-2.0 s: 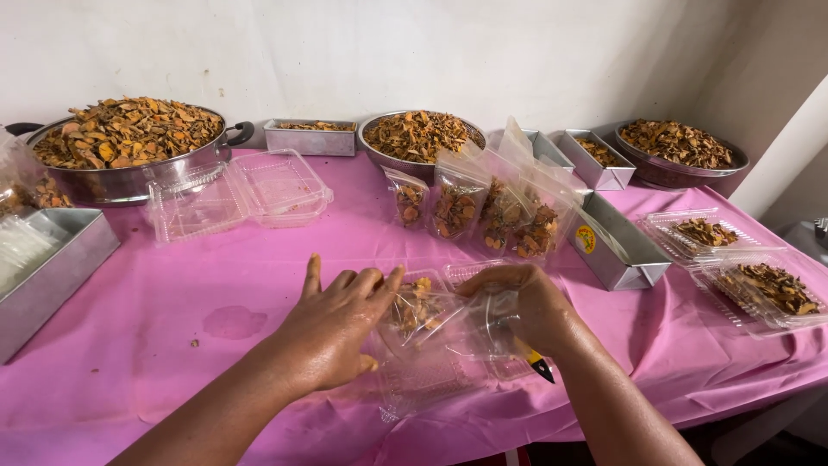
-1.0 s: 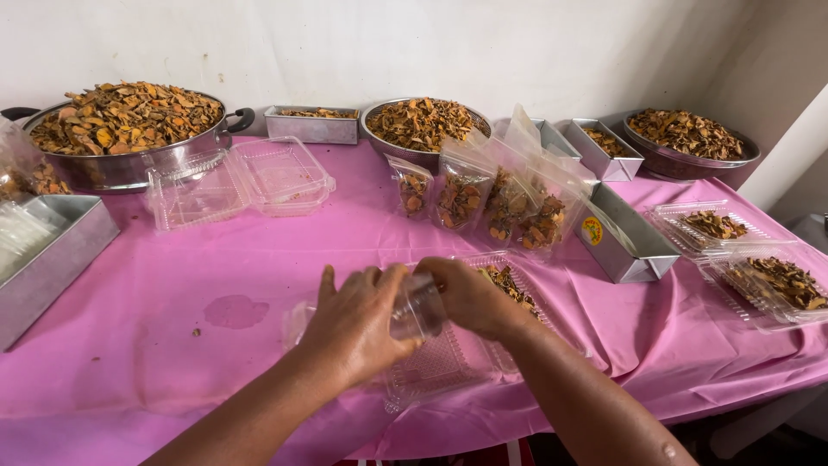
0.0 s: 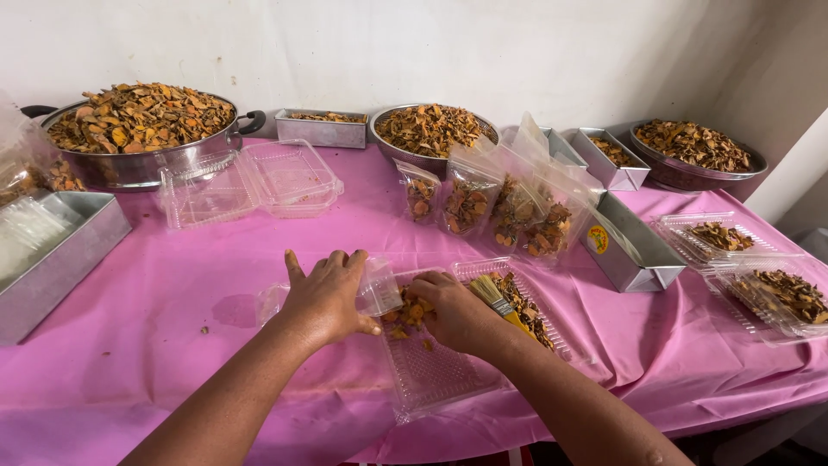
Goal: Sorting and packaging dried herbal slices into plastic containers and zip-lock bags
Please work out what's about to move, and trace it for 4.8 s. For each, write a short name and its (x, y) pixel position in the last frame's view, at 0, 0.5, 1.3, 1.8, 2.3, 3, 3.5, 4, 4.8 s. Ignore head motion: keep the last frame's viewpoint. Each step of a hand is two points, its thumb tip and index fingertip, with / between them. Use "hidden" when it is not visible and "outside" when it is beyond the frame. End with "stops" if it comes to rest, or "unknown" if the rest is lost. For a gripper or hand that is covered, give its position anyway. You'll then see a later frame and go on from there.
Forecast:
clear zip-lock bag: (339, 293) (345, 292) (374, 292) (382, 291) (364, 278) (358, 268) (363, 288) (369, 291) (340, 262)
small heap of dried herbal slices: (408, 316) (420, 306) (423, 310) (422, 319) (403, 322) (410, 319) (423, 313) (421, 321) (391, 294)
open clear plastic clamshell tray: (475, 334) (475, 334) (475, 334) (475, 334) (475, 334) (475, 334) (475, 334) (475, 334) (461, 324)
left hand: (379, 333)/(361, 258) (386, 334)/(367, 257) (411, 332)/(397, 258) (422, 333)/(404, 254) (406, 323)/(380, 236) (394, 304)/(369, 223) (391, 326)/(401, 253) (406, 329)/(402, 256) (389, 275)/(336, 204)
right hand: (430, 317)/(409, 294) (439, 289)/(425, 268) (429, 303)/(428, 249) (430, 292)/(418, 272) (410, 333)/(394, 304) (421, 299)/(413, 290) (430, 289)/(428, 269) (435, 289)/(434, 257) (388, 325)/(381, 309)

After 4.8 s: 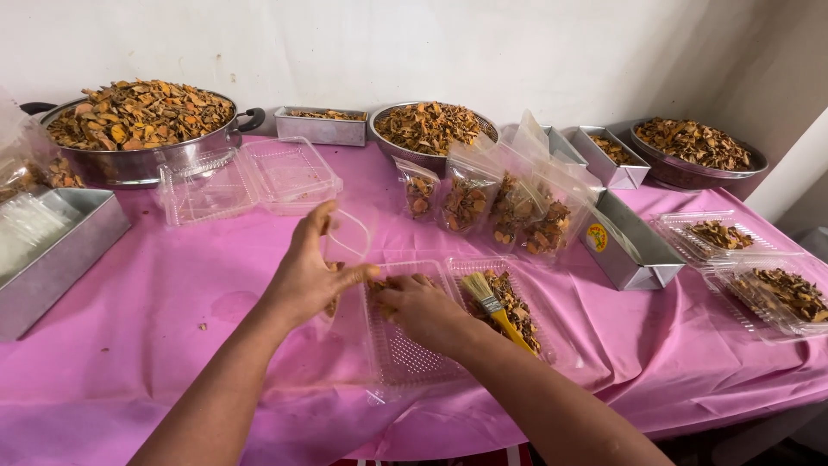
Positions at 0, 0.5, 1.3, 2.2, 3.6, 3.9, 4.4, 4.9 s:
clear zip-lock bag: (339, 259) (341, 277) (378, 273) (327, 221) (357, 278) (378, 275) (371, 264) (369, 261)
small heap of dried herbal slices: (391, 291) (415, 303) (415, 303) (396, 305) (412, 318) (412, 318) (406, 302) (406, 310)
left hand: (388, 271)/(336, 201) (378, 311)/(365, 236) (411, 306)/(384, 230) (333, 223)/(325, 181) (378, 303)/(384, 247) (395, 311)/(391, 238) (400, 296)/(367, 226) (400, 293)/(367, 220)
right hand: (387, 322)/(380, 307) (408, 263)/(407, 239) (436, 232)/(434, 219) (401, 318)/(386, 298) (410, 277)/(410, 253) (409, 270)/(403, 258) (384, 327)/(387, 315) (393, 353)/(380, 319)

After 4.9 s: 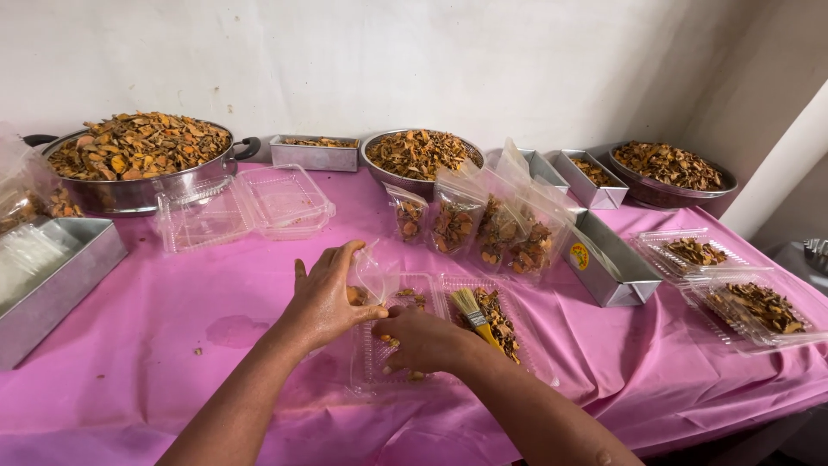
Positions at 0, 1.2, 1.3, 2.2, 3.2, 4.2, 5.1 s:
clear zip-lock bag: (362, 282) (338, 296) (337, 298) (362, 286) (323, 278) (345, 262) (339, 275)
small heap of dried herbal slices: (399, 330) (407, 350) (406, 352) stops
left hand: (392, 313)/(360, 243) (372, 324)/(355, 258) (369, 325)/(353, 261) (405, 302)/(368, 238) (354, 311)/(334, 242) (378, 269)/(339, 215) (359, 303)/(334, 233)
right hand: (386, 372)/(374, 339) (401, 362)/(393, 356) (401, 350)/(394, 343) (431, 244)/(416, 231) (379, 314)/(373, 316) (418, 298)/(400, 291) (391, 250)/(389, 229)

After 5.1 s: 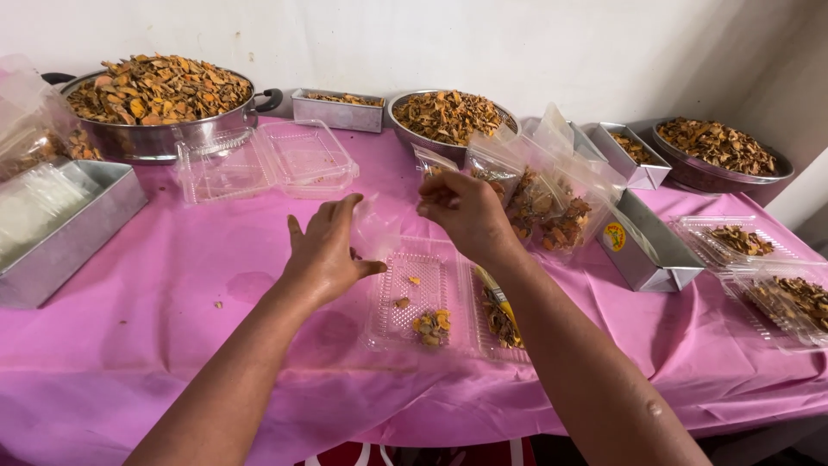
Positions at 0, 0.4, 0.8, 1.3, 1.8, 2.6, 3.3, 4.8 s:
clear zip-lock bag: (362, 239) (364, 248) (352, 242) (355, 240) (364, 246) (351, 224) (364, 237) (355, 221)
small heap of dried herbal slices: (431, 326) (431, 326) (431, 326) (431, 326) (431, 326) (429, 328) (427, 330) (350, 235)
left hand: (382, 270)/(359, 195) (402, 270)/(369, 194) (395, 252)/(348, 182) (392, 263)/(353, 190) (385, 281)/(363, 203) (374, 226)/(336, 167) (403, 262)/(361, 185) (399, 228)/(350, 164)
right hand: (419, 216)/(418, 194) (446, 200)/(429, 193) (404, 307)/(399, 307) (391, 273)/(386, 265) (406, 218)/(400, 202) (397, 310)/(393, 311) (437, 336)/(422, 330) (449, 317)/(440, 311)

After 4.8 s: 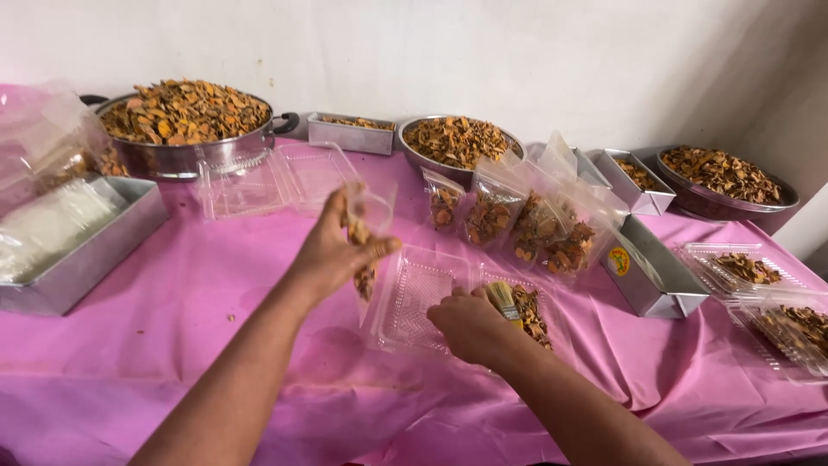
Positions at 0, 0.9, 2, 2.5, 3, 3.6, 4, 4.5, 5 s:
clear zip-lock bag: (366, 239) (387, 245) (451, 245) (445, 260) (443, 275) (460, 286) (452, 296) (455, 287) (453, 285)
small heap of dried herbal slices: (361, 252) (380, 255) (450, 263) (442, 277) (441, 289) (458, 298) (451, 311) (452, 301) (449, 299)
left hand: (407, 247)/(362, 186) (424, 263)/(381, 195) (455, 261)/(416, 204) (431, 223)/(428, 216) (436, 238)/(432, 234) (450, 253)/(451, 247) (450, 260)/(453, 252) (451, 251)/(454, 249) (440, 247)/(448, 242)
right hand: (453, 336)/(445, 330) (458, 286)/(451, 262) (489, 221)/(477, 212) (491, 231)/(476, 222) (469, 246)/(468, 244) (449, 256)/(454, 246) (449, 263)/(453, 250) (473, 262)/(468, 245) (489, 258)/(474, 241)

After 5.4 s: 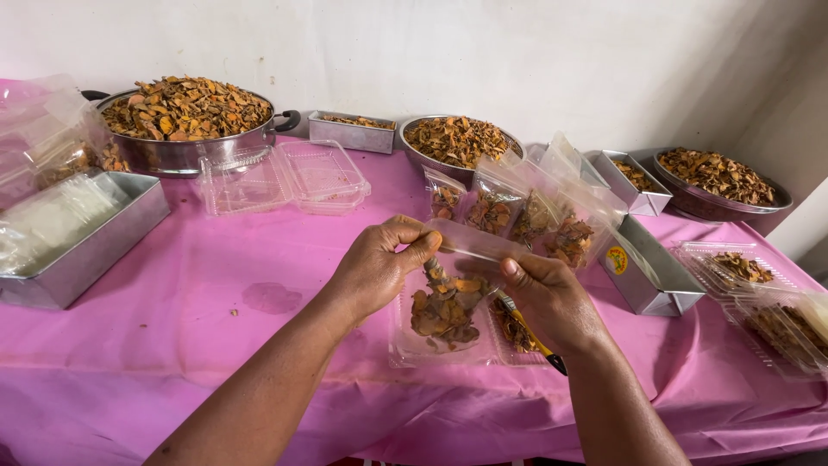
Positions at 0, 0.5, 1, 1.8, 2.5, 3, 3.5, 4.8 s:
clear zip-lock bag: (453, 291) (442, 266) (472, 253) (425, 237) (404, 279) (393, 305) (393, 363) (396, 378)
small heap of dried herbal slices: (448, 307) (444, 281) (469, 266) (428, 256) (415, 292) (408, 319) (404, 359) (409, 375)
left hand: (439, 238)/(449, 247) (409, 211)/(425, 224) (423, 245)/(444, 239) (402, 251)/(403, 228) (412, 316)/(412, 301) (405, 349)/(407, 340) (424, 385)/(409, 352) (420, 398)/(409, 363)
right hand: (501, 259)/(474, 254) (477, 275)/(461, 269) (516, 257)/(497, 252) (488, 327)/(481, 317) (464, 328)/(472, 330) (468, 345)/(476, 330) (455, 370)/(470, 324) (476, 371)/(471, 362)

